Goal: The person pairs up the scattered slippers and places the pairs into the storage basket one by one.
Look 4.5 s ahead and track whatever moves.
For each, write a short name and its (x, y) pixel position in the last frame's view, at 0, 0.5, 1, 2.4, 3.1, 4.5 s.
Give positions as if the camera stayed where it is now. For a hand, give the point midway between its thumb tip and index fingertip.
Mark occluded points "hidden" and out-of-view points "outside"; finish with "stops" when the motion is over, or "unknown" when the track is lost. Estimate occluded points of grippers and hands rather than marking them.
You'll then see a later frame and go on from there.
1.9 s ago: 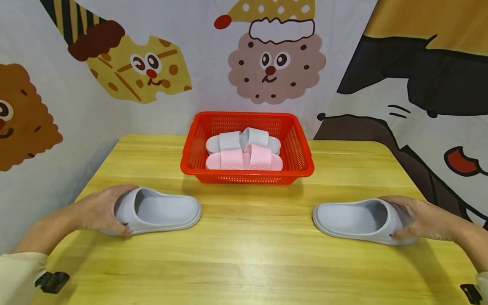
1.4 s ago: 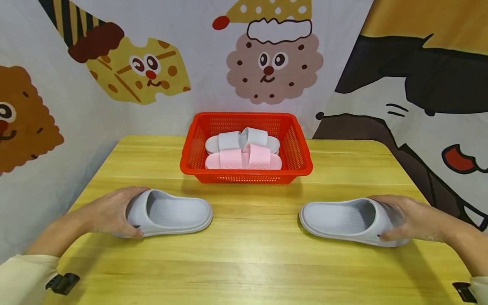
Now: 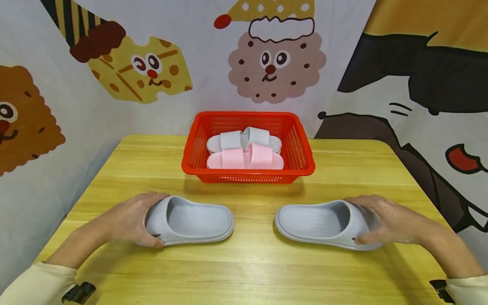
light gray slide slipper: (183, 221) (186, 223) (191, 224) (205, 229) (215, 231) (223, 227)
light gray slide slipper: (328, 224) (328, 223) (322, 224) (308, 228) (301, 230) (291, 228)
left hand: (169, 220) (172, 222) (178, 224) (192, 228) (203, 231) (215, 225)
right hand: (351, 222) (350, 222) (344, 223) (329, 225) (323, 226) (309, 225)

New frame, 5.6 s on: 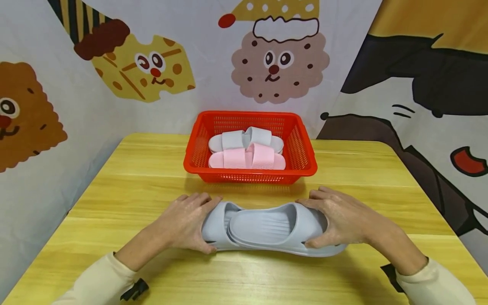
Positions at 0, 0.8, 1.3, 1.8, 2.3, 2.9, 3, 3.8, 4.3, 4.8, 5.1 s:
light gray slide slipper: (284, 227) (273, 228) (270, 228) (263, 229) (261, 229) (257, 229) (257, 229) (258, 228) (258, 225) (252, 226) (250, 226)
left hand: (220, 223) (226, 228) (227, 229) (227, 230) (228, 231) (228, 232) (228, 232) (229, 232) (231, 227) (222, 228) (219, 229)
right hand: (301, 225) (285, 223) (281, 224) (272, 225) (270, 225) (263, 224) (263, 224) (264, 224) (264, 220) (264, 216) (276, 194)

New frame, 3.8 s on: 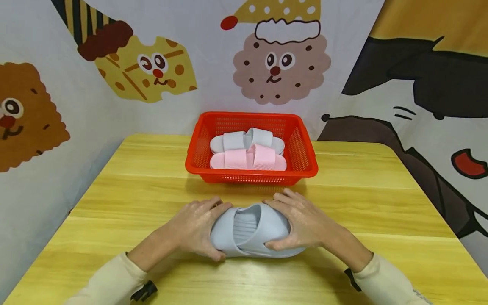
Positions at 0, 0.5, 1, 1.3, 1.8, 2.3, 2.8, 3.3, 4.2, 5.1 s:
light gray slide slipper: (224, 230) (225, 227) (217, 228) (215, 229) (214, 231) (213, 229) (202, 217) (196, 204) (205, 180) (214, 157)
light gray slide slipper: (258, 229) (258, 226) (253, 226) (251, 226) (251, 228) (249, 226) (238, 210) (233, 198) (245, 175) (250, 151)
left hand: (230, 232) (231, 228) (223, 228) (220, 230) (221, 231) (219, 229) (210, 217) (204, 205) (213, 182) (218, 159)
right hand: (265, 225) (265, 221) (264, 216) (277, 195) (294, 170) (305, 163) stops

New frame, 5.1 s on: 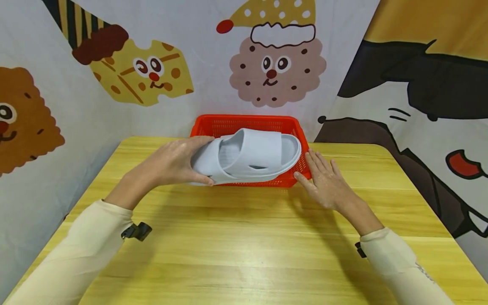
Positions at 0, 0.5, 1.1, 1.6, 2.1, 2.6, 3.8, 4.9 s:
light gray slide slipper: (211, 160) (216, 151) (222, 147) (227, 140) (228, 138) (229, 135) (234, 136) (235, 136)
light gray slide slipper: (247, 154) (251, 144) (254, 140) (258, 135) (257, 130) (254, 126) (258, 129) (259, 129)
left hand: (216, 163) (219, 153) (225, 148) (229, 141) (230, 136) (230, 132) (236, 134) (235, 136)

